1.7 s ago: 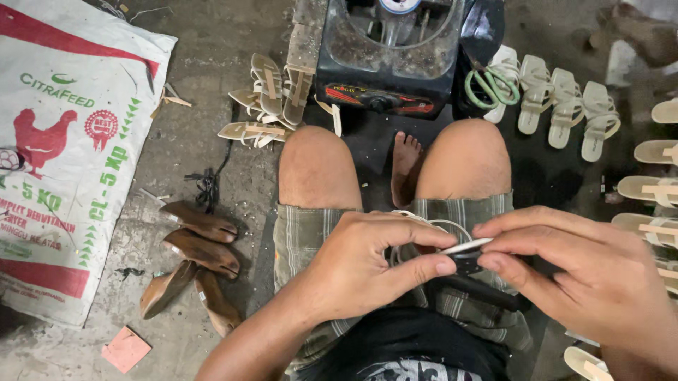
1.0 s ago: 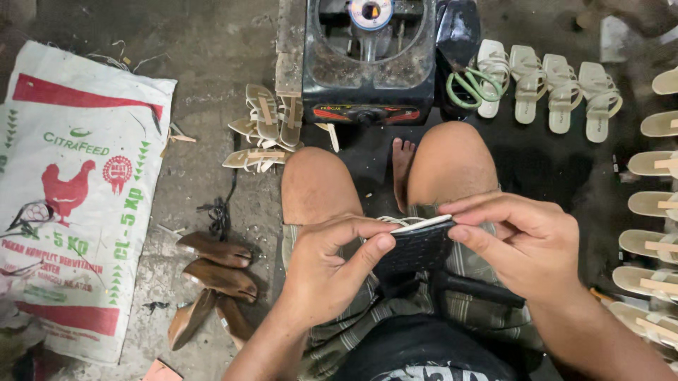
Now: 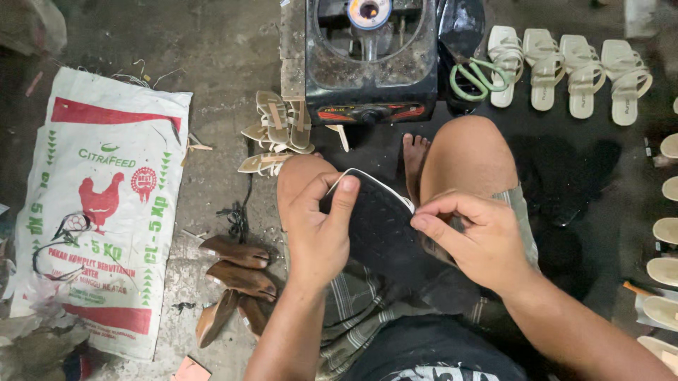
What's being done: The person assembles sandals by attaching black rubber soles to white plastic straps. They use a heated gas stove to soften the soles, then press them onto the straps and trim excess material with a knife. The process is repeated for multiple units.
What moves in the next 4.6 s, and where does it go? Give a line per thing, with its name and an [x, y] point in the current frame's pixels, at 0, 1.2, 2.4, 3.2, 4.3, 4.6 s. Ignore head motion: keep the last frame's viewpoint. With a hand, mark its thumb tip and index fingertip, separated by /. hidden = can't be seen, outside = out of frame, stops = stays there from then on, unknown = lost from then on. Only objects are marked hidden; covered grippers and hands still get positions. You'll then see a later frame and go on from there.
white strappy sandal with black sole: [394, 238] [432, 231] [485, 240] [432, 220] [391, 195] [394, 211]
left hand: [352, 179]/[353, 175] [476, 243]/[460, 231] [471, 309]/[448, 256] [416, 270]/[395, 244] [402, 226]/[401, 211] [370, 231]/[376, 196]
right hand: [420, 222]/[421, 216] [505, 245]/[501, 219] [509, 308]/[492, 257] [425, 267]/[423, 249] [418, 227]/[409, 222] [425, 244]/[416, 230]

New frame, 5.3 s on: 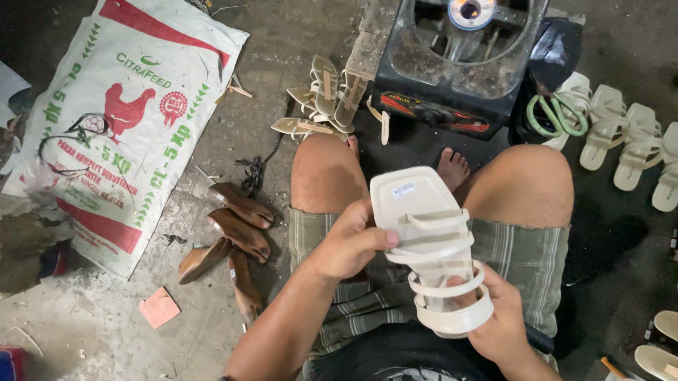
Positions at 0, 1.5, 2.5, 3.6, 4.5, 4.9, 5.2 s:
white strappy sandal with black sole: [432, 249] [438, 280] [453, 280] [447, 278] [440, 281] [443, 284] [445, 287]
black-handled hammer-like tool: [535, 339] [511, 324] [524, 354] [530, 335] [532, 332] [537, 326] [552, 319]
left hand: [396, 242]/[412, 203] [444, 279]/[455, 223] [437, 348]/[471, 238] [447, 327]/[474, 254] [442, 324]/[455, 227] [442, 318]/[460, 231] [445, 321]/[465, 234]
right hand: [452, 285]/[446, 268] [506, 346]/[500, 297] [476, 369]/[474, 358] [474, 359]/[470, 345] [472, 353]/[469, 338] [479, 346]/[476, 328] [482, 343]/[473, 329]

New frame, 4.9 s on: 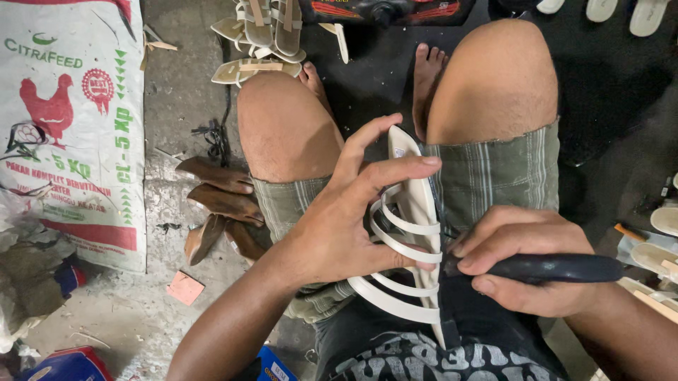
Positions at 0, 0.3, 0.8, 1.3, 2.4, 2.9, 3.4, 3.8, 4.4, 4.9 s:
white strappy sandal with black sole: [420, 235] [423, 237] [412, 235] [421, 238] [423, 243] [431, 249] [434, 246] [450, 214] [452, 230] [465, 241]
black-handled hammer-like tool: [538, 268] [557, 257] [521, 265] [527, 267] [564, 267] [577, 264] [585, 247] [622, 224] [622, 244] outside
left hand: [426, 270]/[428, 166] [431, 270]/[434, 168] [419, 286]/[413, 166] [428, 299]/[427, 183] [439, 278]/[419, 141] [442, 263]/[436, 151] [444, 262]/[443, 153] [462, 220]/[464, 114] [461, 227]/[466, 173] [489, 298]/[492, 156]
right hand: [476, 283]/[470, 265] [478, 281]/[467, 268] [473, 295]/[462, 284] [476, 304]/[466, 294] [478, 289]/[464, 269] [491, 287]/[478, 266] [503, 272]/[493, 255] [516, 234]/[509, 216] [525, 250]/[520, 234] [564, 301]/[555, 281]

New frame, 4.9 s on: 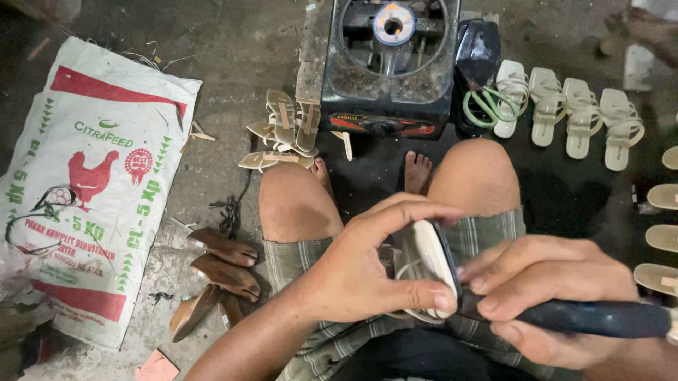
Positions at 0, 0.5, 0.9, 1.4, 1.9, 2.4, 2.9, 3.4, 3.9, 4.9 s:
white strappy sandal with black sole: [432, 270] [406, 295] [406, 309] [402, 318] [406, 310] [416, 283] [428, 283] [437, 277] [442, 278] [427, 291]
black-handled hammer-like tool: [577, 316] [515, 334] [511, 347] [515, 355] [508, 356] outside [535, 375] [539, 354] [545, 357] [521, 341]
left hand: [448, 307]/[445, 218] [428, 336]/[443, 281] [425, 347]/[445, 309] [433, 380]/[441, 303] [455, 380]/[420, 275] [430, 333]/[410, 223] [449, 366]/[435, 241] [445, 346]/[457, 257] [454, 347]/[465, 256] [413, 305]/[413, 209]
right hand: [505, 323]/[496, 306] [465, 341]/[461, 330] [463, 360]/[457, 347] outside/[464, 371] [456, 361]/[444, 326] outside/[469, 359] [481, 378]/[475, 363] [494, 373]/[485, 358] [492, 370]/[485, 357] [482, 365]/[474, 354]

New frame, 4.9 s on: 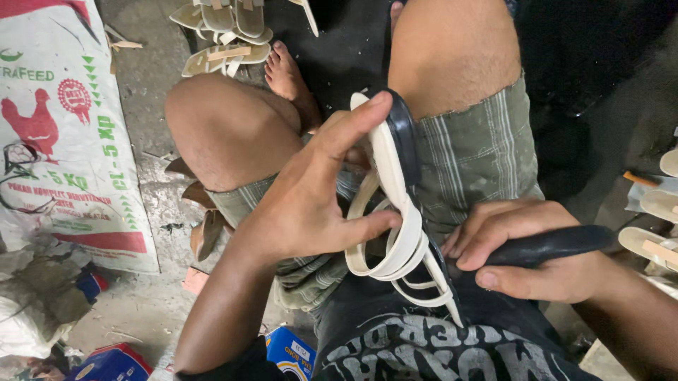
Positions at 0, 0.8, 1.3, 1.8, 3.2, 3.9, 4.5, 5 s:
white strappy sandal with black sole: [405, 217] [405, 221] [418, 212] [425, 211] [430, 210] [431, 210] [431, 204] [429, 198]
black-handled hammer-like tool: [532, 249] [518, 235] [530, 217] [527, 196] [540, 174] [543, 157] [552, 151] [529, 167]
left hand: [391, 233]/[373, 102] [412, 251]/[386, 128] [418, 227]/[398, 108] [428, 220]/[409, 105] [417, 187]/[417, 98] [422, 182]/[424, 102] [424, 173]/[410, 107] [412, 183]/[400, 105]
right hand: [481, 279]/[472, 267] [468, 263]/[456, 252] [472, 248]/[465, 234] [461, 236]/[447, 225] [470, 204]/[456, 189] [465, 200]/[448, 184] [475, 178]/[466, 160] [463, 201]/[448, 179]

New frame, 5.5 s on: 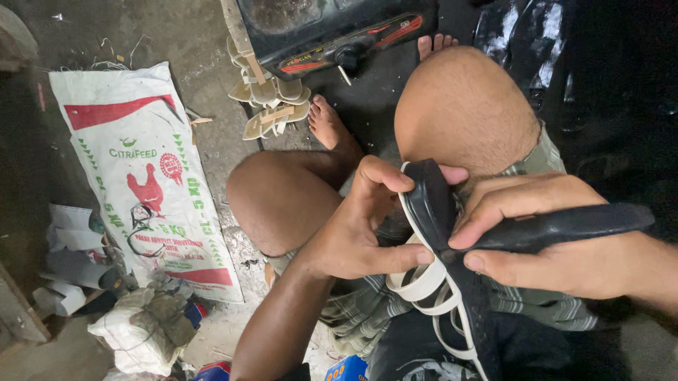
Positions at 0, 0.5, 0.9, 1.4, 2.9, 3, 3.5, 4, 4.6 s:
white strappy sandal with black sole: [445, 270] [448, 271] [448, 270] [445, 255] [477, 239] [535, 227] [508, 200] [456, 175] [449, 197]
black-handled hammer-like tool: [551, 230] [567, 230] [615, 287] [614, 334] hidden hidden [529, 286] hidden hidden
left hand: [428, 256]/[404, 192] [430, 250]/[406, 187] [436, 324]/[407, 190] [471, 337]/[452, 218] [471, 322]/[507, 220] [519, 294]/[629, 270] [432, 233]/[425, 188] [432, 225]/[414, 148] [442, 197]/[445, 173]
right hand: [477, 268]/[461, 249] [487, 266]/[471, 244] [535, 317]/[520, 296] [541, 364]/[531, 344] [610, 286]/[572, 185] [617, 212]/[606, 155] [610, 203]/[598, 145] [494, 243]/[480, 208] [488, 238]/[451, 231]

